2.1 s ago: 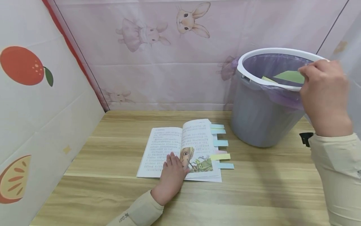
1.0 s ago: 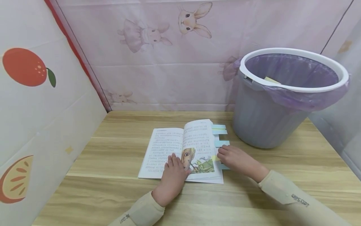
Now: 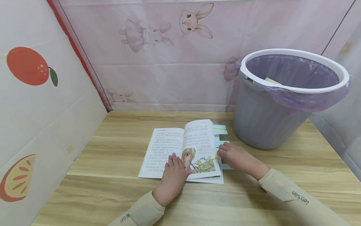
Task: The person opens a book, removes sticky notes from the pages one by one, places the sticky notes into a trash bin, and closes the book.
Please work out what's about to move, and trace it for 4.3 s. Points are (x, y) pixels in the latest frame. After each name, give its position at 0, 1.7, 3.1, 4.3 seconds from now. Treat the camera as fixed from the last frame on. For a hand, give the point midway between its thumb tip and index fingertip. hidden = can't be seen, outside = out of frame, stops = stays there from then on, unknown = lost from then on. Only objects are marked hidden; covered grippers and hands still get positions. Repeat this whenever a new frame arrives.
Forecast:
left hand: (182, 165) (182, 165) (214, 203) (188, 174)
right hand: (217, 157) (250, 104) (208, 140) (203, 155)

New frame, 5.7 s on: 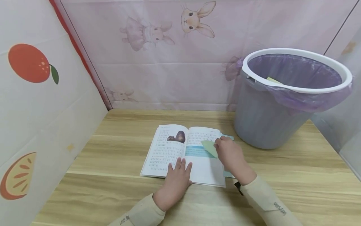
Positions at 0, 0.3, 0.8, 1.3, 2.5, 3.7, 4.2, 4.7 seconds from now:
light green square sticky note: (210, 148) (215, 144) (247, 110) (300, 72) hidden hidden hidden hidden
narrow blue sticky tab: (227, 137) (227, 137) (227, 137) (227, 137) (222, 137) (221, 126) (305, 69) hidden
right hand: (214, 147) (219, 142) (255, 110) (308, 69) (220, 142) (224, 123) (307, 68) (292, 81)

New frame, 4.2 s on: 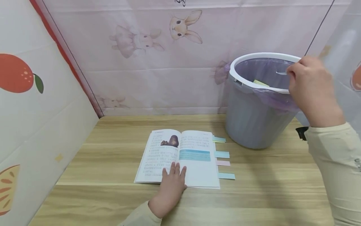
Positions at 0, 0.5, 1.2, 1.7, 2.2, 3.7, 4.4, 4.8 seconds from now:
yellow square sticky note: hidden hidden hidden hidden hidden (197, 158) (194, 154) (196, 150)
left hand: (183, 178) (184, 177) (184, 178) (184, 177) (211, 201) (183, 172) stops
right hand: (288, 71) (274, 83) (211, 134) (207, 143) (206, 146) (199, 161) (195, 159) (197, 152)

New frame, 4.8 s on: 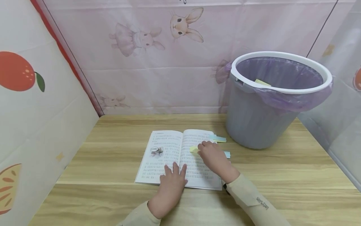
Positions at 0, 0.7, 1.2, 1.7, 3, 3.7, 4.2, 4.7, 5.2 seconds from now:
yellow square sticky note: (196, 150) (203, 144) (209, 138) (214, 130) hidden hidden hidden hidden hidden
right hand: (197, 152) (207, 143) (213, 136) (220, 129) (274, 82) (213, 139) (213, 139) (212, 137) (213, 135)

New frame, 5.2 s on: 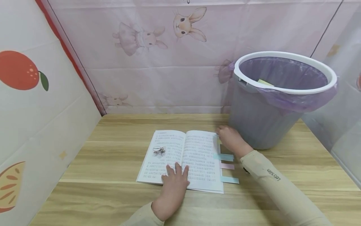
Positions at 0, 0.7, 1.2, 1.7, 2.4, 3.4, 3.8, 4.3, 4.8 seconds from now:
narrow blue sticky tab: (218, 133) (225, 112) (283, 60) hidden hidden hidden hidden hidden hidden
narrow blue sticky tab: (224, 157) (224, 157) (224, 157) (224, 157) (224, 157) (218, 154) (217, 153) (249, 93) (285, 70)
right hand: (216, 134) (227, 114) (288, 59) (288, 65) (223, 150) (219, 153) (219, 152) (255, 95) (293, 68)

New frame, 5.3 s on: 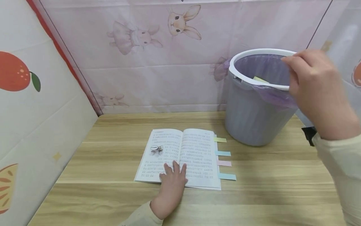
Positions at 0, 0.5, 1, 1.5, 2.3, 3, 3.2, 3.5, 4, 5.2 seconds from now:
left hand: (184, 173) (184, 173) (184, 173) (184, 173) (203, 182) (213, 197) (209, 192) (201, 188) (184, 172) (179, 168)
right hand: (285, 63) (215, 131) (211, 135) (211, 137) (205, 161) (203, 158) (202, 158) (201, 154) (195, 170) (197, 145)

